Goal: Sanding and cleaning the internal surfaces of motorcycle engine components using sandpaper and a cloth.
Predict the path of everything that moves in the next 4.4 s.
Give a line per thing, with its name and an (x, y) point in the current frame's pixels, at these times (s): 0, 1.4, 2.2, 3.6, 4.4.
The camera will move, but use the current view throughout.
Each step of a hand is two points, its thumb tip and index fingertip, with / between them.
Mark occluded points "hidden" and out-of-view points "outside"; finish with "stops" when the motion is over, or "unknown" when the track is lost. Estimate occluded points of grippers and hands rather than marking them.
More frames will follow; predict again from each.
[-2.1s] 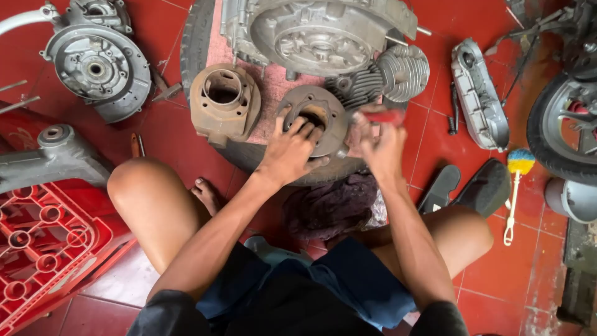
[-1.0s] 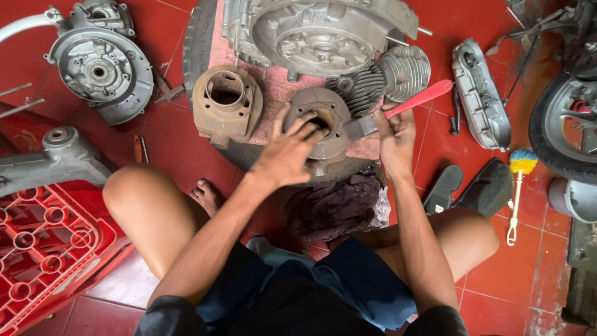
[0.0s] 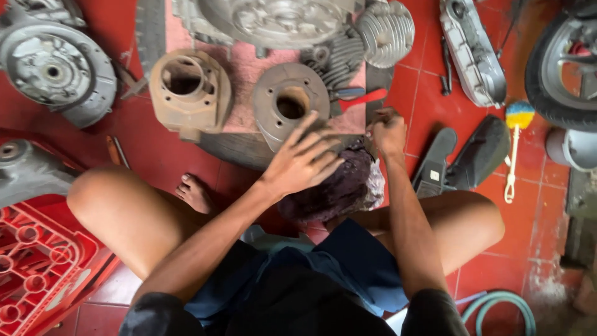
purple cloth: (334, 189) (356, 181) (352, 176) (391, 147) (383, 141)
piece of sandpaper: (373, 138) (393, 163) (381, 161) (421, 131) (413, 140)
left hand: (343, 157)/(332, 155) (355, 152)/(354, 154) (338, 148)/(339, 155) (402, 150)/(393, 163) (405, 145)/(390, 158)
right hand: (383, 123)/(376, 114) (406, 162)/(402, 163) (396, 160)/(390, 156) (410, 139)/(394, 133) (398, 156)/(400, 142)

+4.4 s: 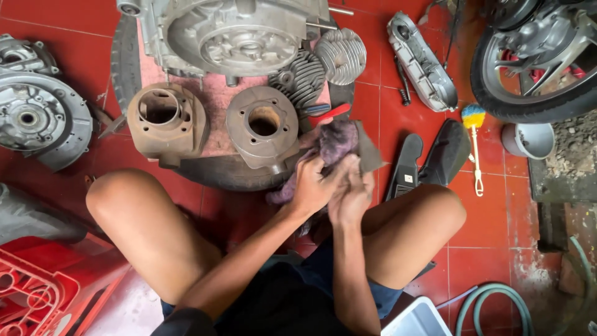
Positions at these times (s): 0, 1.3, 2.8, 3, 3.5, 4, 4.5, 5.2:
purple cloth: (328, 151) (337, 158) (315, 199) (295, 217) stops
piece of sandpaper: (367, 149) (361, 143) (373, 155) (338, 167) (357, 133) hidden hidden hidden
left hand: (354, 154)/(344, 168) (336, 180)/(357, 173) (314, 170)/(309, 168) (335, 164)/(329, 151) (262, 125)/(266, 127) (272, 134)/(266, 132) (267, 144)/(260, 150) (286, 166)/(269, 150)
right hand: (356, 165)/(355, 152) (365, 163)/(342, 147) (400, 158)/(380, 142) (350, 169)/(344, 161) (364, 128)/(373, 129) (286, 145)/(278, 124) (288, 140)/(283, 120) (287, 140)/(286, 120)

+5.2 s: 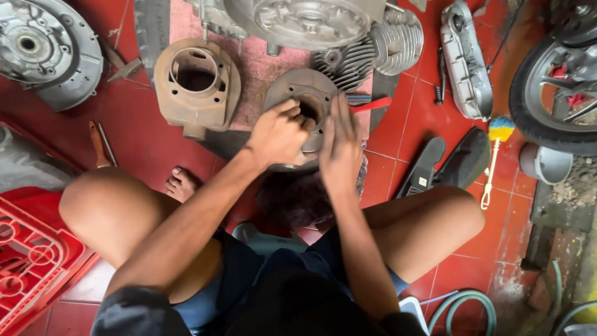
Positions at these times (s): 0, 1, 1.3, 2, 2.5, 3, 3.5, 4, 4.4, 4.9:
right hand: (330, 121)/(333, 98) (321, 143)/(324, 119) (327, 107)/(325, 85) (325, 133)/(325, 111) (320, 117)/(320, 95) (297, 97)/(293, 76) (299, 94)/(287, 78) (297, 91)/(287, 77) (327, 124)/(320, 104) (324, 118)/(327, 98)

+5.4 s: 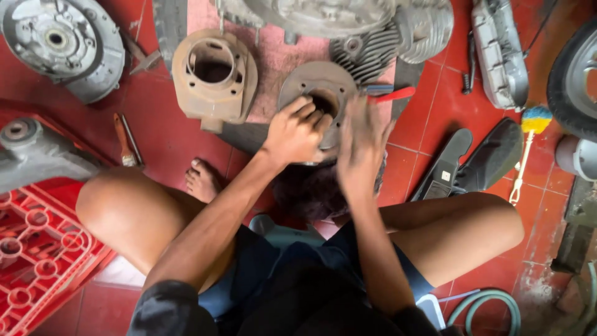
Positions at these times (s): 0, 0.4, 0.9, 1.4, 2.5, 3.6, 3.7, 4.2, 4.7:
red-handled scraper: (382, 98) (382, 98) (382, 98) (382, 98) (415, 80) (406, 113) (406, 100) (419, 67) (365, 55)
right hand: (344, 121)/(349, 100) (339, 116)/(342, 93) (382, 130)/(389, 131) (414, 105)/(412, 114) (387, 75)/(390, 64) (386, 117)/(383, 111) (388, 93)/(385, 90) (401, 62)/(424, 47) (344, 61)/(356, 66)

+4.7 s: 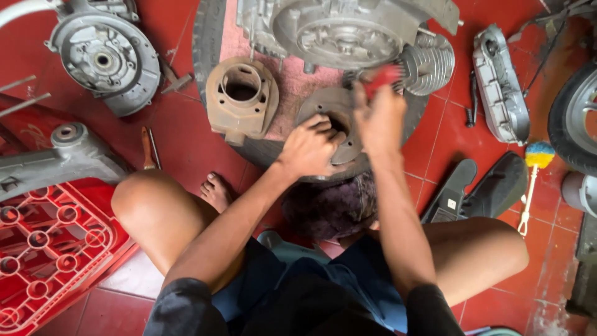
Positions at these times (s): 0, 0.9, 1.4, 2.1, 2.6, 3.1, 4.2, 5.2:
red-handled scraper: (373, 84) (347, 75) (331, 89) (392, 72) (355, 73) (371, 77) (394, 132) (410, 110)
left hand: (347, 161)/(338, 137) (341, 157)/(330, 135) (332, 150)/(324, 148) (347, 159)/(337, 133) (350, 160)/(340, 133) (352, 157)/(335, 132) (349, 161)/(336, 136) (346, 162)/(335, 136)
right hand: (356, 88)/(365, 93) (343, 98)/(340, 70) (322, 106)/(317, 92) (378, 70)/(387, 73) (346, 81)/(353, 76) (358, 80)/(365, 78) (376, 138)/(376, 131) (399, 119)/(402, 127)

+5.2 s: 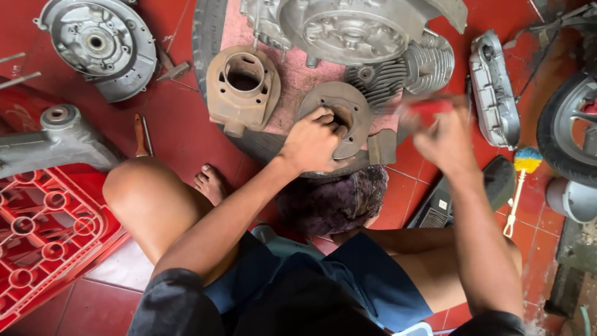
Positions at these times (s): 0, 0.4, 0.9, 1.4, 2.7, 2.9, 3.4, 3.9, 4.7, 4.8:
red-handled scraper: (415, 108) (424, 118) (441, 164) (415, 178) (392, 213) (383, 199) (404, 186) (379, 116) stops
purple cloth: (332, 200) (332, 200) (332, 200) (347, 195) (349, 187) (350, 192) (345, 189) (351, 188) (343, 193) (341, 189)
piece of sandpaper: (382, 147) (382, 147) (382, 147) (413, 154) (408, 198) (363, 186) (339, 184) (355, 190) (404, 204) (381, 209)
left hand: (347, 159)/(338, 132) (344, 159)/(340, 129) (365, 152)/(368, 132) (325, 205)/(317, 185) (357, 188)/(352, 179) (355, 183)/(347, 178) (326, 189)/(324, 187) (340, 171)/(337, 179) (344, 180)/(335, 179) (347, 176)/(337, 178)
right hand: (404, 117)/(407, 125) (423, 109)/(426, 98) (445, 155)/(447, 147) (413, 176)/(418, 168) (402, 196)/(396, 194) (372, 184)/(373, 182) (423, 173)/(388, 190) (332, 199)/(347, 181) (404, 213)/(393, 202) (373, 205)/(366, 199)

